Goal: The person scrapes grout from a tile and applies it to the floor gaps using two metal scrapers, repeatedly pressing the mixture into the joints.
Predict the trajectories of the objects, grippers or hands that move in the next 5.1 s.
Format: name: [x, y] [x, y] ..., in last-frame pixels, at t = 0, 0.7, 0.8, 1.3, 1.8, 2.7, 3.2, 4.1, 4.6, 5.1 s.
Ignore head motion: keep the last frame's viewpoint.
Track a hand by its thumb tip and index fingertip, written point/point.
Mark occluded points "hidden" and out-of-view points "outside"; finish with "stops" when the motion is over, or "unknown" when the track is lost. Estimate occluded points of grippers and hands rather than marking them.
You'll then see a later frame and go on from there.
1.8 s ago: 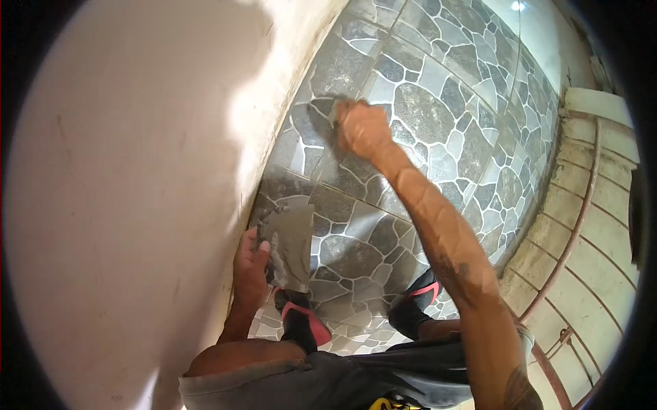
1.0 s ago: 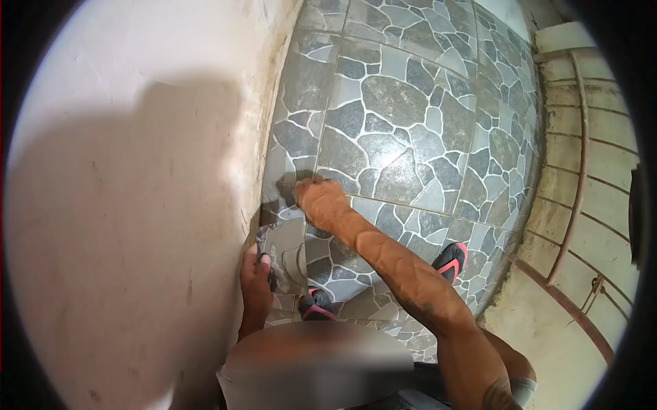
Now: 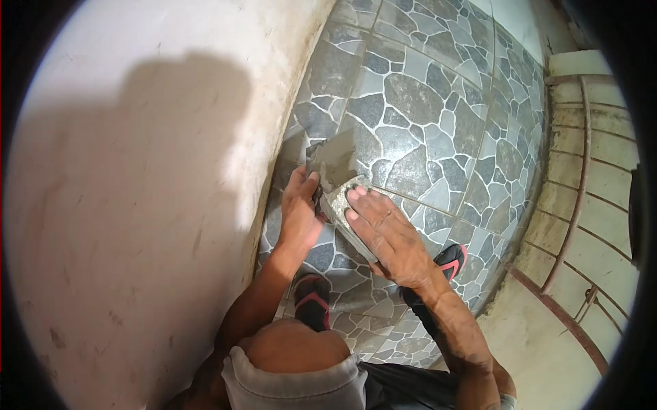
wide grout-covered metal scraper: [333, 167] [328, 169] [322, 167] [334, 180] [334, 184] [326, 178] [332, 180] [336, 200] [349, 224] [370, 246]
small flat grey scraper: [347, 210] [404, 198] [403, 194] [397, 191] [387, 211] [379, 184] [368, 205] [395, 84] [364, 30] [328, 145]
left hand: [314, 175]/[318, 165] [306, 170]/[308, 155] [301, 169]/[303, 153] [310, 176]/[313, 160] [312, 180]/[314, 165] [306, 178]/[306, 169] [311, 179]/[315, 169] [318, 196]/[317, 186] [331, 218]/[331, 210] [356, 237]/[356, 225]
right hand: [371, 243]/[349, 212] [402, 219]/[406, 190] [412, 207]/[408, 187] [407, 203]/[400, 180] [410, 232]/[389, 205] [388, 210]/[377, 173] [383, 230]/[374, 200] [401, 90]/[403, 80] [370, 35]/[370, 30] [335, 159]/[333, 144]

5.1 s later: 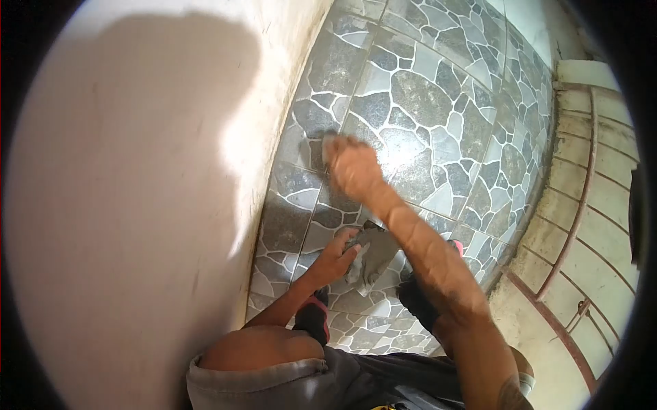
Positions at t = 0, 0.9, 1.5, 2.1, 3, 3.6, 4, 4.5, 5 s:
wide grout-covered metal scraper: [372, 255] [358, 265] [336, 227] [335, 216] [348, 267] [342, 280] [345, 279] stops
small flat grey scraper: [330, 149] [305, 172] [380, 189] [363, 238] [324, 201] [291, 172] [302, 176] [336, 182] [347, 204]
left hand: [357, 247]/[357, 232] [350, 248]/[351, 234] [317, 223]/[319, 214] [317, 209]/[317, 195] [337, 250]/[336, 239] [337, 264]/[341, 253] [337, 263]/[344, 250] [344, 261]/[346, 252] [339, 264]/[338, 252]
right hand: [337, 164]/[335, 148] [313, 190]/[306, 171] [385, 191]/[380, 177] [401, 262]/[363, 249] [335, 218]/[332, 201] [285, 199]/[286, 185] [297, 205]/[298, 193] [331, 208]/[335, 197] [349, 224]/[351, 212]

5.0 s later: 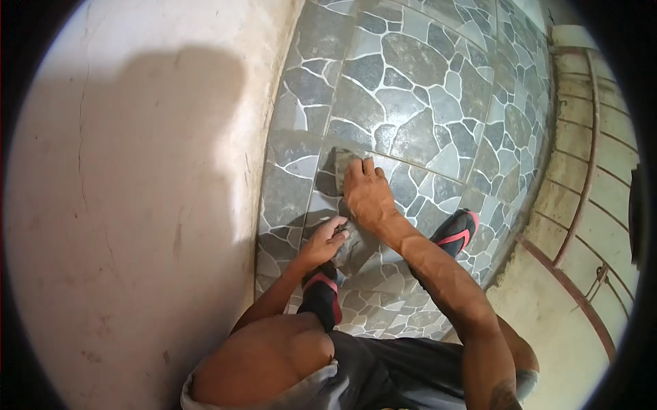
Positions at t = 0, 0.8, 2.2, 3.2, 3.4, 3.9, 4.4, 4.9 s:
wide grout-covered metal scraper: [356, 248] [347, 224] [333, 155] [336, 154] [337, 154] [355, 163] [382, 163] [389, 171]
small flat grey scraper: [348, 168] [397, 178] [408, 196] [383, 162] [390, 176] [417, 176] [438, 189] [453, 190]
left hand: [345, 234]/[344, 222] [333, 214]/[332, 203] [315, 147]/[317, 131] [317, 142]/[319, 128] [316, 145]/[319, 130] [337, 155]/[340, 140] [369, 151]/[371, 136] [374, 157]/[375, 142]
right hand: [352, 188]/[353, 176] [405, 199]/[399, 185] [414, 221]/[417, 192] [367, 182]/[390, 162] [375, 195]/[398, 174] [399, 195]/[422, 175] [423, 206]/[444, 186] [458, 217]/[462, 182]

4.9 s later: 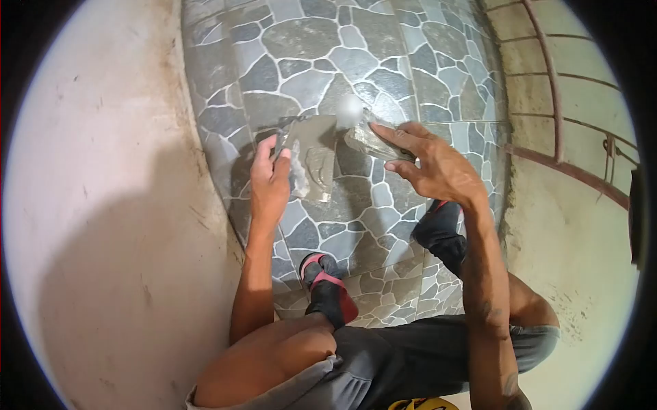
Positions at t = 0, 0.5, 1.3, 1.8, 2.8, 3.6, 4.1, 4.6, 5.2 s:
wide grout-covered metal scraper: [309, 158] [304, 159] [311, 161] [317, 164] [328, 172] [344, 179] [371, 180] [422, 214] [477, 156]
small flat grey scraper: [374, 142] [336, 171] [410, 137] [405, 143] [442, 138] [466, 143] [435, 149] [461, 195] [504, 151]
left hand: [285, 153]/[284, 139] [286, 152]/[285, 136] [290, 156]/[288, 140] [293, 159]/[292, 144] [305, 165]/[303, 148] [322, 172]/[321, 155] [353, 178]/[349, 164] [415, 193]/[409, 175] [481, 138]/[472, 124]
right hand: [393, 167]/[380, 130] [369, 188]/[341, 166] [407, 160]/[415, 133] [403, 163]/[409, 138] [438, 160]/[443, 135] [477, 161]/[473, 153] [450, 160]/[436, 147] [484, 195]/[481, 193] [512, 168]/[512, 152]

